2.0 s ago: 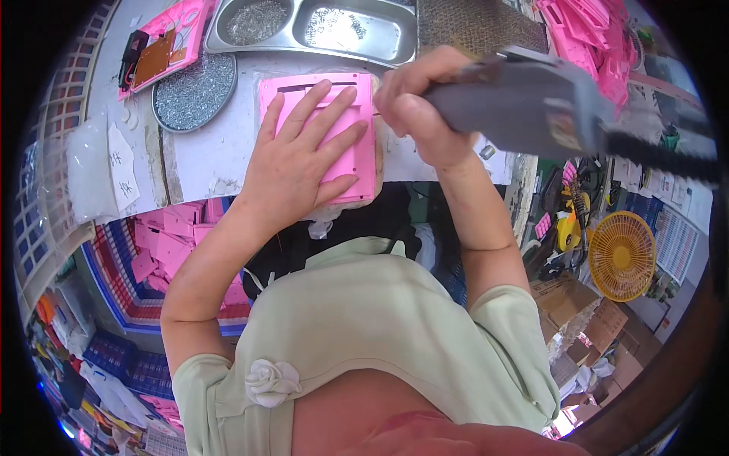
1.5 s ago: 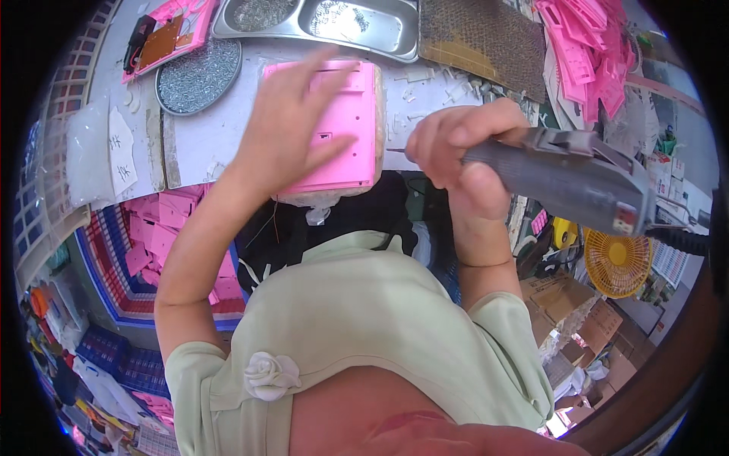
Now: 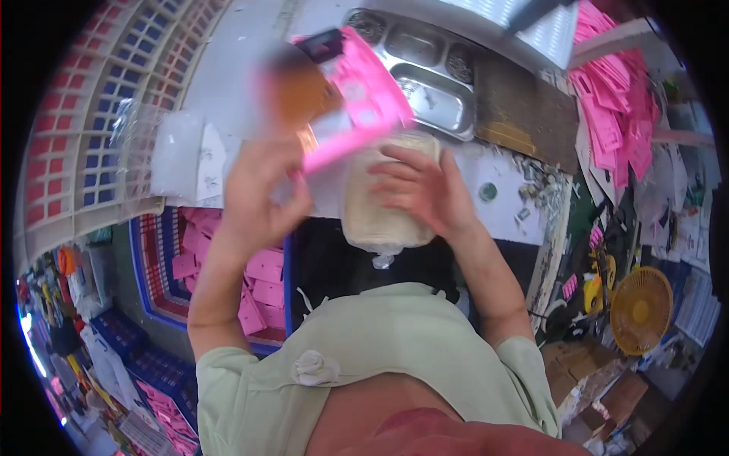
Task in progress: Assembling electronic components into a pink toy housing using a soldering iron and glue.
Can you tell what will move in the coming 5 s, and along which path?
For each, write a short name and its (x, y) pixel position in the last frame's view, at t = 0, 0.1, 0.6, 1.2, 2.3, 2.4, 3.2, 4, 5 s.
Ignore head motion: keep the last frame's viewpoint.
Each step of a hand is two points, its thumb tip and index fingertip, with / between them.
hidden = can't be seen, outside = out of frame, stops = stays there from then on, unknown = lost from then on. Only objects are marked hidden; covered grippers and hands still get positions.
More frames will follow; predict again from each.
open pink housing with circuit board: (333, 100) (387, 170) (390, 186) (392, 184) (392, 183) (393, 183) (397, 187) (388, 186) (390, 184)
left hand: (295, 176)/(296, 155) (336, 235)/(346, 223) (349, 241)/(358, 233) (378, 240)/(385, 222) (352, 280)/(348, 273) (345, 278)/(342, 270) (357, 248)/(355, 239) (354, 245)/(351, 236) (352, 244)/(352, 233)
right hand: (451, 147)/(392, 149) (448, 142)/(393, 135) (419, 187)/(427, 161) (433, 204)/(429, 184) (369, 246)/(371, 232) (369, 245)/(371, 231) outside outside (412, 227)/(415, 215)

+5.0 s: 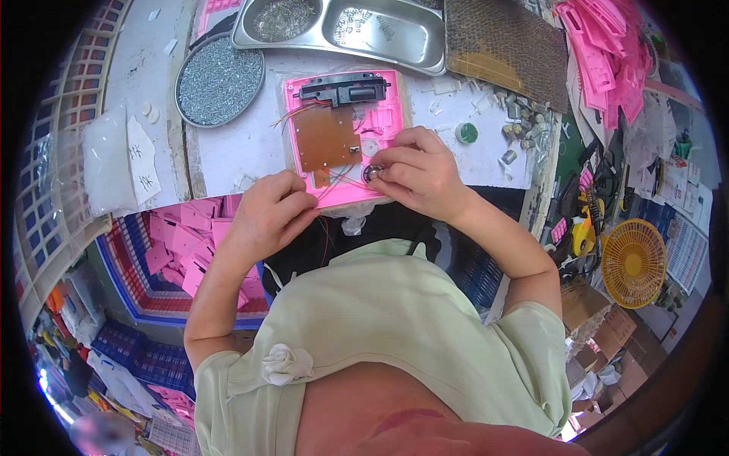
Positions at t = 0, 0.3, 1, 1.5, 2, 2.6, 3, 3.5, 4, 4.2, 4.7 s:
white plastic plunger piece: hidden hidden (469, 124) (458, 118) (464, 75) (416, 11) (403, 13) (408, 176) (383, 193) (422, 192) (438, 185)
small metal spring: hidden hidden hidden hidden (394, 24) (384, 38) (366, 8) (375, 173) (386, 191) (390, 198) (407, 188)
left hand: (311, 214)/(308, 203) (310, 218)/(308, 204) (347, 23)/(348, 19) (364, 14)/(373, 10) (389, 28)/(389, 15) (370, 38)/(374, 29) (363, 16)/(333, 49) (347, 183)/(348, 182) (354, 184)/(372, 189) (376, 152)/(373, 141) (380, 140)/(369, 136)
right hand: (379, 183)/(380, 171) (446, 108)/(445, 95) (473, 134)/(481, 119) (459, 130)/(471, 116) (461, 91)/(455, 66) (400, 24)/(388, 7) (387, 24)/(395, 1) (415, 189)/(416, 159) (402, 202)/(393, 184) (423, 204)/(422, 179) (439, 199)/(440, 170)

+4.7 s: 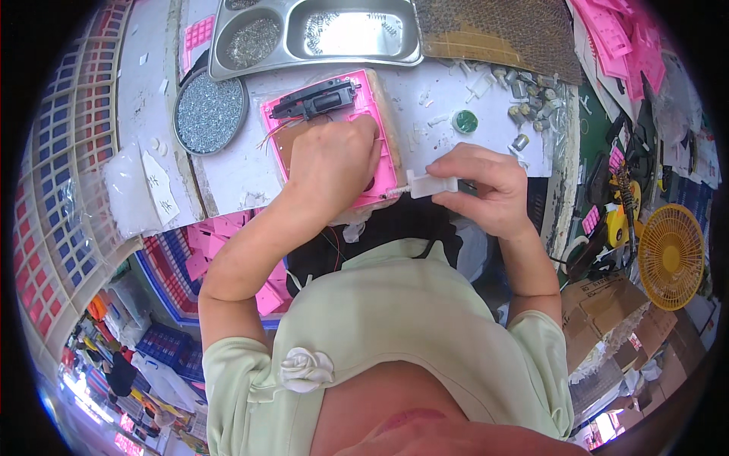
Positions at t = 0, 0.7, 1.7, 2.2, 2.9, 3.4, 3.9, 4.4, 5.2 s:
white plastic plunger piece: (431, 185) (437, 139) (390, 154) (362, 152) (362, 155) (363, 154) (362, 152) (361, 154) (368, 154)
small metal spring: (396, 192) (407, 139) (361, 155) hidden hidden hidden hidden hidden hidden
left hand: (375, 142)/(362, 139) (379, 146)/(369, 139) (330, 145)/(328, 140) (331, 151)/(327, 145) (337, 150)/(331, 144) (337, 149)/(331, 146) (338, 149)/(332, 145) (343, 163)/(331, 142) (344, 164)/(333, 152)
right hand: (434, 199)/(429, 169) (443, 152)/(438, 125) (405, 163)/(399, 140) (397, 167)/(383, 148) (393, 170)/(389, 157) (385, 161)/(373, 145) (392, 163)/(380, 149) (392, 162)/(377, 146) (391, 157)/(374, 144)

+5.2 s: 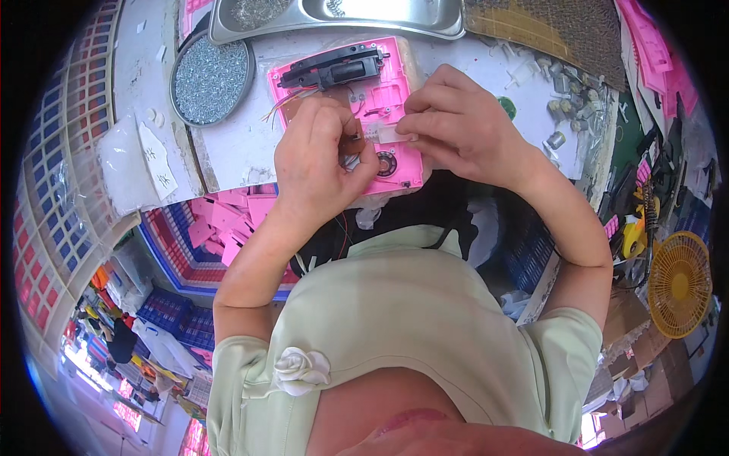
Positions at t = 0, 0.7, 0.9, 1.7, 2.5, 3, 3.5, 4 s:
white plastic plunger piece: (392, 133) (391, 136) (390, 135) (390, 135) (378, 134) (377, 132) (389, 137) (389, 137)
left hand: (362, 142)/(351, 128) (348, 160)/(322, 149) (348, 160)/(321, 150) (344, 158)/(325, 151) (323, 177)/(322, 172) (311, 171)/(309, 164) (314, 151)/(310, 142) (314, 146)/(304, 134)
right hand: (417, 139)/(401, 124) (420, 144)/(404, 127) (418, 145)/(404, 129) (424, 151)/(415, 134) (409, 164)/(375, 143) (403, 162)/(377, 142) (458, 161)/(455, 145) (457, 172)/(456, 156)

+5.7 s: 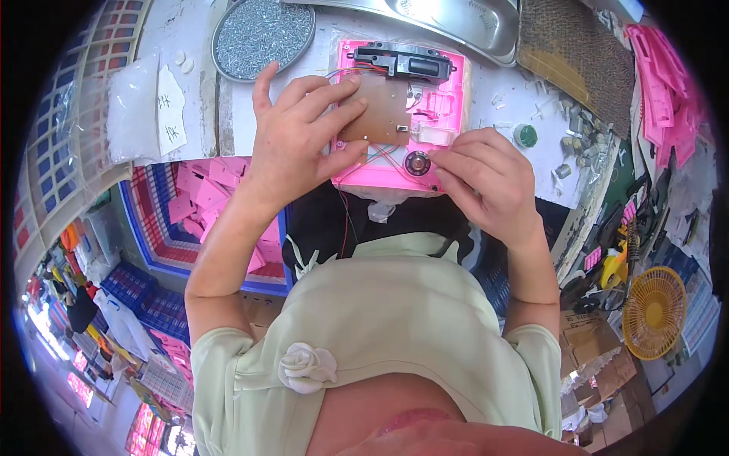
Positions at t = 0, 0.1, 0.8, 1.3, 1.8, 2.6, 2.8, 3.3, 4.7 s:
gray electric screwdriver: hidden hidden outside hidden (540, 12) (531, 60) (547, 56) (466, 16) (478, 67)
left hand: (356, 144)/(361, 107) (348, 141)/(351, 104) (325, 134)/(313, 107) unknown
right hand: (438, 172)/(436, 154) (460, 160)/(461, 139) unknown

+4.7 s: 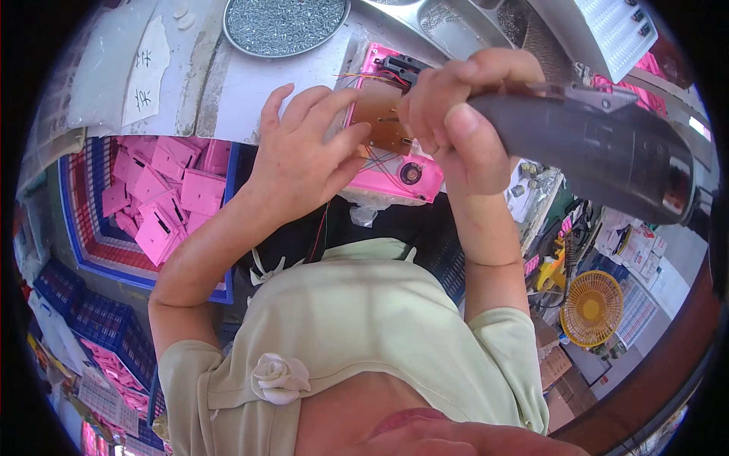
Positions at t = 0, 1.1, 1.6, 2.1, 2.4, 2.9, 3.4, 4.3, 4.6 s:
gray electric screwdriver: (569, 139) (532, 177) (535, 177) (587, 165) (560, 171) (593, 21) (585, 133) (542, 175) (539, 177)
open pink housing with circuit board: (396, 125) (399, 125) (399, 125) (397, 124) (399, 125) (421, 165) (421, 165) (399, 124) (399, 124)
left hand: (358, 157)/(362, 134) (358, 153)/(359, 145) (362, 155)/(363, 146) (359, 152)/(362, 143) (352, 147)/(355, 139) (643, 94)/(644, 47) (463, 125)/(477, 109) (357, 160)/(350, 156) (359, 160)/(352, 155)
right hand: (458, 120)/(470, 54) (402, 153)/(430, 123) (410, 154)/(425, 103) (497, 130)/(508, 73) (434, 136)/(455, 87) (431, 17)/outside (398, 122)/(427, 77) (405, 141)/(435, 125) (404, 142)/(433, 126)

